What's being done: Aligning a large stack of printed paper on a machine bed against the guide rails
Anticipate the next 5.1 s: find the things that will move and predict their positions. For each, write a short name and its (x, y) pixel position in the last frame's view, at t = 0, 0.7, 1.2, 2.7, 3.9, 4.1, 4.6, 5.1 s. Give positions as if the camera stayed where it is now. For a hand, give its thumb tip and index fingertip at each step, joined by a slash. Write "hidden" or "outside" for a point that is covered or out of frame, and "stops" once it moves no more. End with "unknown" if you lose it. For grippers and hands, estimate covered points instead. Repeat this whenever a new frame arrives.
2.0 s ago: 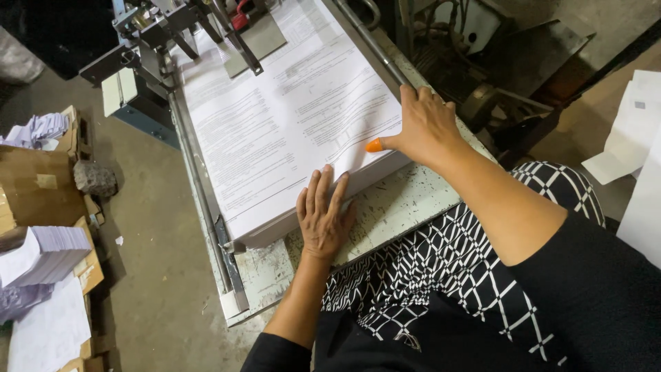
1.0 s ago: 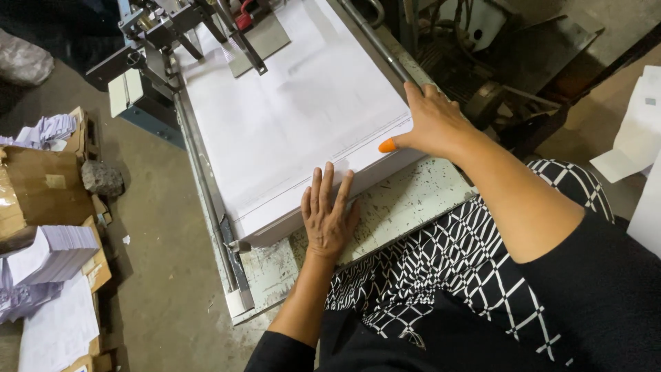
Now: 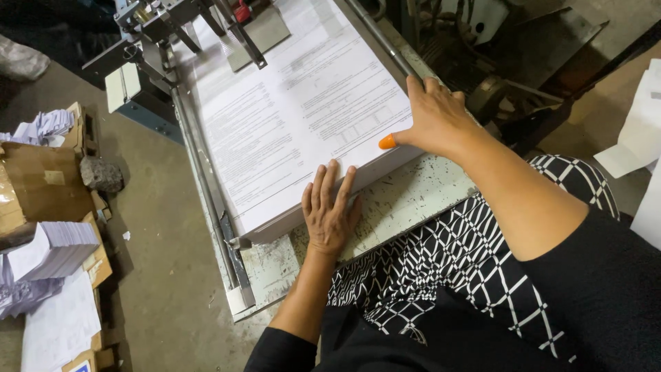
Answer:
right hand: (385, 141)/(411, 81) (384, 144)/(411, 81) (371, 146)/(413, 82) (389, 141)/(413, 83) (390, 138)/(413, 81) (395, 139)/(412, 79) (377, 141)/(413, 85) (392, 139)/(413, 83)

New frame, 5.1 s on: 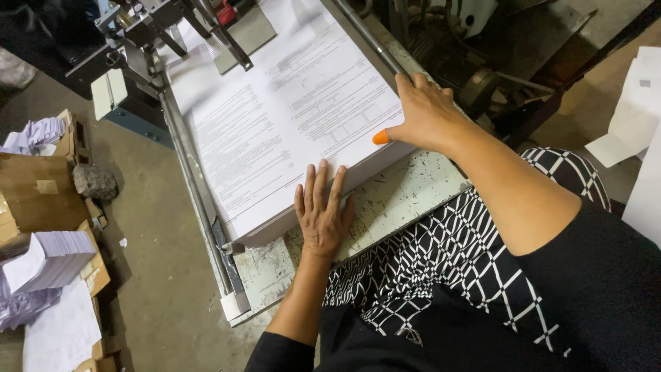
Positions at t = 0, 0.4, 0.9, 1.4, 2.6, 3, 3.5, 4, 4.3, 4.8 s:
stack of printed paper: (284, 114) (283, 113) (282, 114) (283, 113) (256, 115) (259, 123) (269, 115) stops
left hand: (352, 192)/(344, 167) (353, 195)/(347, 170) (351, 194)/(346, 169) (352, 195)/(347, 170) (320, 195)/(329, 173) (320, 199)/(332, 173) (338, 198)/(340, 173) (341, 193)/(341, 169) stops
right hand: (380, 137)/(400, 80) (366, 139)/(399, 85) (377, 137)/(398, 79) (361, 142)/(401, 83) (367, 150)/(371, 90) (353, 146)/(351, 100) (375, 140)/(397, 73) (364, 143)/(392, 78) stops

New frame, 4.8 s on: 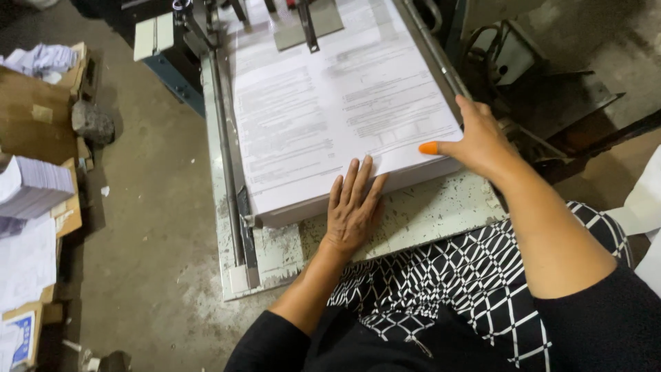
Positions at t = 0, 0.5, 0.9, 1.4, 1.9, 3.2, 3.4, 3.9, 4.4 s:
left hand: (381, 195)/(387, 172) (377, 190)/(385, 170) (375, 191)/(382, 171) (376, 193)/(382, 171) (378, 193)/(381, 170) (345, 218)/(407, 186) (384, 206)/(401, 182) (368, 210)/(365, 216) (363, 204)/(378, 185)
right hand: (419, 153)/(457, 98) (431, 153)/(449, 98) (433, 144)/(453, 97) (434, 139)/(458, 96) (434, 139)/(461, 96) (435, 147)/(462, 96) (436, 147)/(462, 96) (444, 142)/(460, 98) (443, 147)/(459, 99)

